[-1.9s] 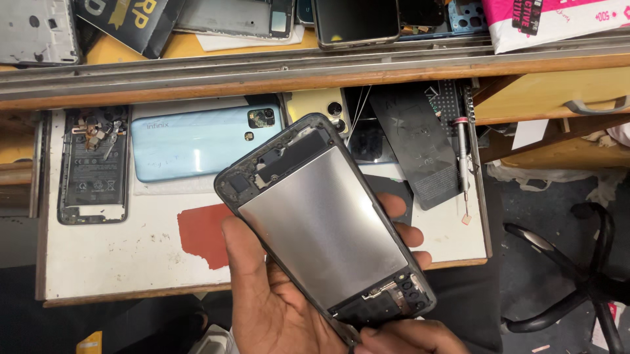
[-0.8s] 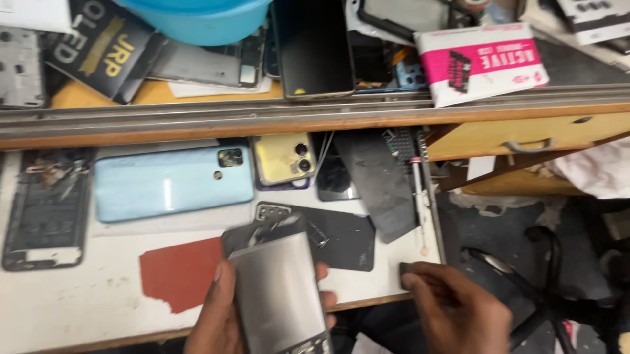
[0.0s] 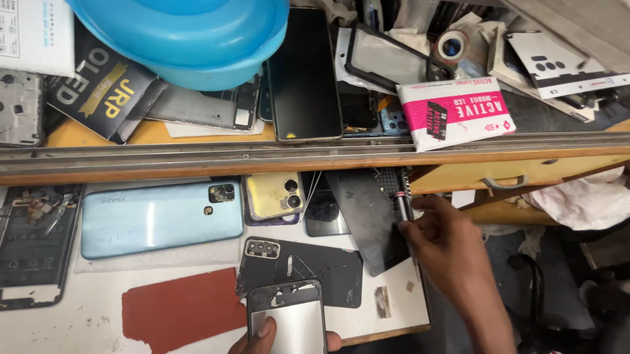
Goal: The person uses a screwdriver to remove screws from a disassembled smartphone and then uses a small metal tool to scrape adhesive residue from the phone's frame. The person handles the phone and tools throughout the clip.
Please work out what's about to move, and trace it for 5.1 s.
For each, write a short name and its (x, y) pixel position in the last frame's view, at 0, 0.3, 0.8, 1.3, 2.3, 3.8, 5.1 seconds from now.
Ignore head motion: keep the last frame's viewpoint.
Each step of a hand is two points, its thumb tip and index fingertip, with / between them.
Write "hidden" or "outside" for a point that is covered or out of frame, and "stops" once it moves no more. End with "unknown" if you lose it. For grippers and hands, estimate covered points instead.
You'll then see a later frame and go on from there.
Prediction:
disassembled smartphone with silver panel: (287, 326) (282, 336) (281, 349) (286, 353) (290, 351) (283, 350) (283, 347)
silver precision screwdriver with red cap: (404, 211) (435, 266) (385, 342) (399, 340) (380, 309) (368, 293) (374, 300)
left hand: (267, 314)/(303, 293) (247, 310)/(304, 293) (180, 321)/(286, 293) (233, 303)/(317, 287) (246, 290)/(319, 291) (242, 289)/(313, 288) (245, 284)/(313, 284)
right hand: (403, 226)/(416, 208) (430, 269)/(450, 215) (385, 332)/(398, 333) (379, 318)/(404, 335) (369, 305)/(385, 305) (353, 290)/(368, 291) (375, 293)/(389, 292)

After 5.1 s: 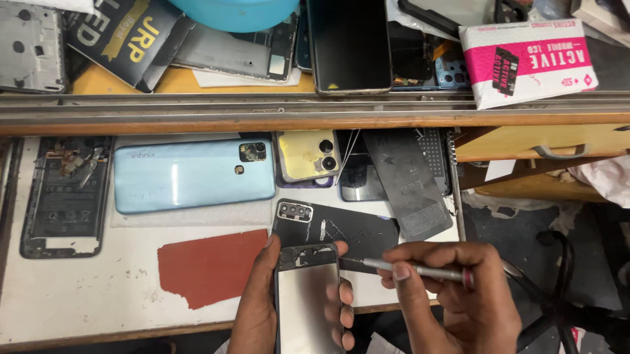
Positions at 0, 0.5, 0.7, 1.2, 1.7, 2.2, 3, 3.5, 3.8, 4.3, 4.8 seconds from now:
disassembled smartphone with silver panel: (308, 306) (306, 302) (290, 300) (278, 300) (281, 306) (284, 306) (292, 305) (292, 304) (299, 304) (319, 316) (324, 316)
silver precision screwdriver with red cap: (415, 270) (435, 266) (442, 277) (421, 282) (403, 286) (378, 292) (395, 270) (405, 256) (436, 276) (443, 297) (450, 301)
left hand: (270, 240)/(342, 246) (257, 235)/(331, 239) (240, 234)/(319, 242) (228, 235)/(309, 244) (233, 235)/(311, 248) (235, 236)/(314, 248) (250, 237)/(308, 247) (248, 237)/(326, 249) (256, 236)/(332, 247) (281, 251)/(358, 256) (287, 254)/(360, 256)
right hand: (414, 262)/(430, 263) (428, 257)/(447, 256) (434, 262)/(451, 261) (361, 289)/(361, 272) (379, 273)/(381, 262) (359, 280)/(364, 264) (363, 300)/(369, 279) (384, 253)/(382, 251) (459, 221)/(442, 222) (431, 281)/(482, 275) (431, 277)/(478, 284)

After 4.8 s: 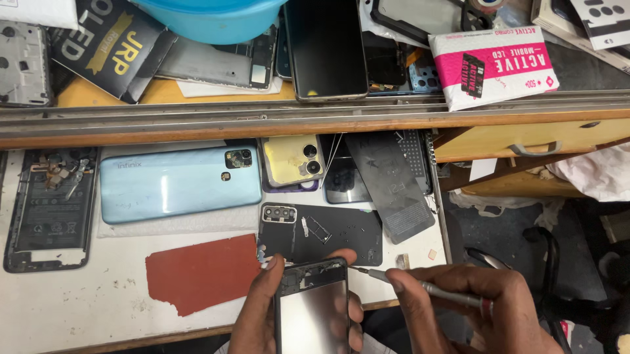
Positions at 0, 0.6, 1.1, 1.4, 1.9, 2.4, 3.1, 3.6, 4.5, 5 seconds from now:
disassembled smartphone with silver panel: (312, 314) (310, 311) (309, 312) (309, 311) (310, 309) (307, 305) (319, 308) (323, 308) (346, 262) (351, 251)
silver precision screwdriver with red cap: (428, 289) (408, 264) (411, 264) (416, 271) (398, 256) (402, 255) (386, 286) (388, 297) (390, 313) (397, 322)
left hand: (273, 255)/(345, 254) (271, 250)/(342, 248) (274, 252)/(341, 253) (275, 253)/(341, 256) (274, 247)/(342, 252) (272, 245)/(336, 246) (286, 244)/(346, 262) (299, 246)/(347, 274) (388, 267)/(313, 208) (388, 254)/(317, 201)
right hand: (410, 268)/(453, 271) (396, 271)/(411, 264) (396, 274)/(409, 267) (390, 276)/(403, 273) (397, 261)/(409, 249) (397, 247)/(410, 240) (357, 273)/(355, 256) (352, 284)/(357, 270) (365, 290)/(373, 266) (368, 294)/(366, 289)

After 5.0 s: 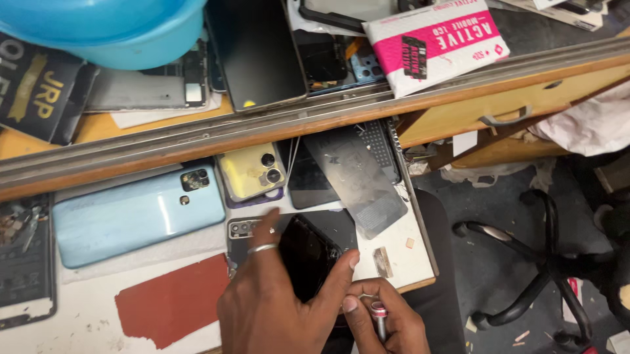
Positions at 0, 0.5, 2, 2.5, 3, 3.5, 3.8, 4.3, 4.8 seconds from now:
disassembled smartphone with silver panel: (310, 261) (257, 289) (287, 326) (287, 329) (291, 329) (285, 330) (288, 332) (279, 329) (289, 329)
silver precision screwdriver with red cap: (380, 322) (407, 294) (380, 317) (380, 320) (382, 321) (381, 313) (378, 314) (350, 309) (345, 286)
left hand: (346, 259)/(272, 212) (231, 224)/(262, 226) (246, 283)/(318, 274) (244, 285)/(317, 272) (248, 281)/(321, 269) (238, 282)/(316, 262) (240, 280)/(318, 266) (232, 276)/(297, 265) (251, 276)/(321, 273)
right hand: (347, 297)/(346, 291) (385, 279)/(378, 283) (367, 305)/(395, 311) (369, 302)/(388, 313) (374, 298)/(405, 300) (369, 282)/(402, 297) (357, 285)/(387, 293) (325, 317)/(331, 305) (336, 294)/(337, 282)

